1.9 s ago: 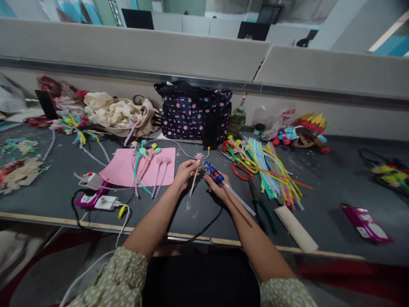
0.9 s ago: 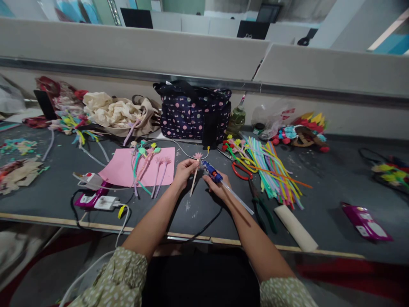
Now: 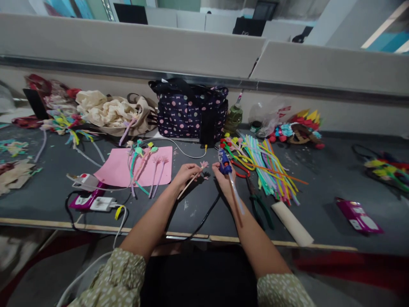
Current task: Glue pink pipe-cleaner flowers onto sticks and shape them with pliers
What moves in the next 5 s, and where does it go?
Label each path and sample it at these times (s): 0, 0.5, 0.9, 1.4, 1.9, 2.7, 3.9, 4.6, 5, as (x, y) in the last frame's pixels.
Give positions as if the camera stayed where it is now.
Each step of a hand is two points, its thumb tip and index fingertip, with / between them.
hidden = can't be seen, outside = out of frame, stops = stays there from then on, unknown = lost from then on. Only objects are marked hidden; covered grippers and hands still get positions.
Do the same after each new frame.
blue hot glue gun: (225, 162) (221, 163) (222, 163) (224, 163) (223, 162) (224, 162) (223, 163) (228, 162) (216, 166)
pink pipe-cleaner flower on a stick: (192, 180) (193, 182) (192, 182) (193, 182) (193, 183) (193, 183) (194, 183) (192, 175) (188, 171)
left hand: (203, 169)/(201, 171) (205, 173)/(202, 175) (204, 173)/(203, 176) (205, 174)/(203, 176) (206, 174)/(205, 177) (207, 175)/(205, 177) (207, 174)/(206, 177) (200, 164)/(199, 165) (193, 157)/(193, 160)

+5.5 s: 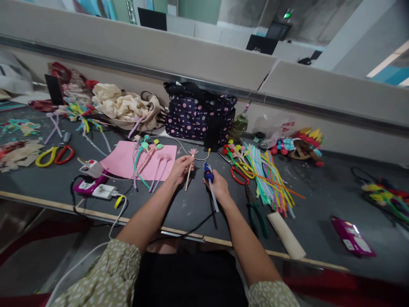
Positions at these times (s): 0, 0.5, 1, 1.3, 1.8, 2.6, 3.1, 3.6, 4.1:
blue hot glue gun: (208, 172) (216, 169) (210, 171) (220, 167) (224, 168) (221, 167) (218, 170) stops
left hand: (196, 158)/(193, 160) (196, 159)/(194, 160) (197, 160)/(195, 160) (198, 160)/(198, 161) (200, 162)/(201, 163) stops
right hand: (206, 180)/(209, 178) (210, 176)/(212, 175) (207, 178)/(209, 176) (211, 172)/(213, 173) (213, 171)/(215, 172) (212, 169)/(213, 172) (209, 171)/(208, 176) (206, 173)/(207, 181) (205, 173)/(208, 182)

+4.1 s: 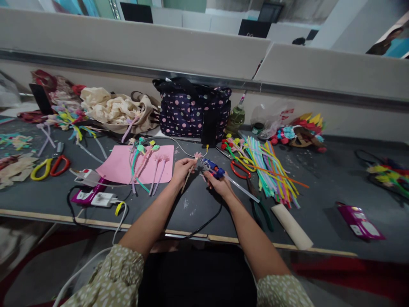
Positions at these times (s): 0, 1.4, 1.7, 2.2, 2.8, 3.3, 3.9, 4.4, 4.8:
blue hot glue gun: (215, 170) (215, 170) (215, 170) (215, 170) (214, 170) (217, 166) (208, 170) (222, 163) (226, 163)
right hand: (204, 171)/(208, 180) (204, 172)/(209, 181) (204, 172)/(209, 182) (204, 173)/(209, 181) (204, 173)/(208, 181) (209, 170)/(212, 174) (204, 177)/(208, 174) (211, 169)/(215, 169) (214, 166)/(215, 168)

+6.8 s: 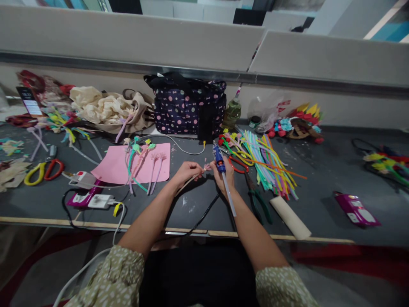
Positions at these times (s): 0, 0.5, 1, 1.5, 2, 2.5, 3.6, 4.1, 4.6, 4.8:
blue hot glue gun: (219, 159) (218, 160) (218, 159) (217, 160) (221, 159) (228, 157) (222, 160) (214, 164) stops
pink pipe-cleaner flower on a stick: (192, 178) (192, 178) (192, 178) (192, 178) (192, 178) (191, 173) stops
left hand: (204, 171)/(203, 173) (205, 171)/(204, 173) (205, 171)/(204, 173) (204, 172)/(204, 173) (205, 171)/(204, 173) (200, 161)/(200, 164) (194, 158)/(194, 160) stops
right hand: (212, 164)/(214, 164) (211, 164)/(212, 163) (211, 164)/(213, 163) (211, 165)/(212, 163) (212, 163)/(213, 162) (217, 159)/(218, 160) (212, 160)/(213, 166) (204, 166)/(205, 171) stops

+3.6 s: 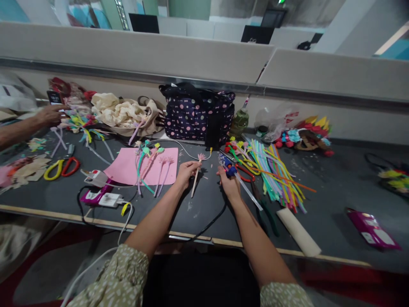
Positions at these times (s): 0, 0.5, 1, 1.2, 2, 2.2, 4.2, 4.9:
blue hot glue gun: (229, 167) (221, 171) (219, 172) (219, 172) (219, 173) (219, 173) (214, 171) (212, 171)
left hand: (202, 164)/(201, 166) (201, 163)/(200, 165) (203, 164)/(202, 166) (203, 164)/(202, 166) (203, 164)/(202, 166) (203, 164)/(202, 166) (195, 161)/(195, 162) (193, 160)/(192, 162)
right hand: (220, 166)/(219, 172) (212, 172)/(212, 177) (210, 173)/(211, 177) (210, 173)/(211, 178) (210, 174)/(211, 177) stops

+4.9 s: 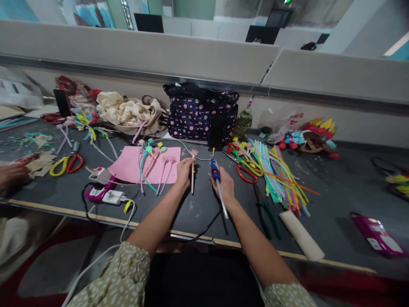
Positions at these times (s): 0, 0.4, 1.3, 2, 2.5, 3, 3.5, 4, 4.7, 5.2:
blue hot glue gun: (215, 171) (230, 166) (231, 167) (234, 166) (238, 168) (239, 167) (236, 166) (235, 166) stops
pink pipe-cleaner flower on a stick: (193, 171) (195, 174) (204, 179) (202, 180) (202, 181) stops
left hand: (196, 160)/(195, 162) (200, 161)/(199, 163) (210, 169)/(210, 170) (211, 170)/(211, 171) (212, 171)/(211, 174) (212, 173)/(211, 175) (213, 174)/(212, 177) (213, 176)/(213, 178) stops
right hand: (212, 175)/(214, 174) (220, 169)/(222, 170) (218, 170)/(222, 169) (222, 169)/(225, 169) (224, 167)/(228, 167) (225, 167)/(227, 167) (223, 168)/(224, 169) unknown

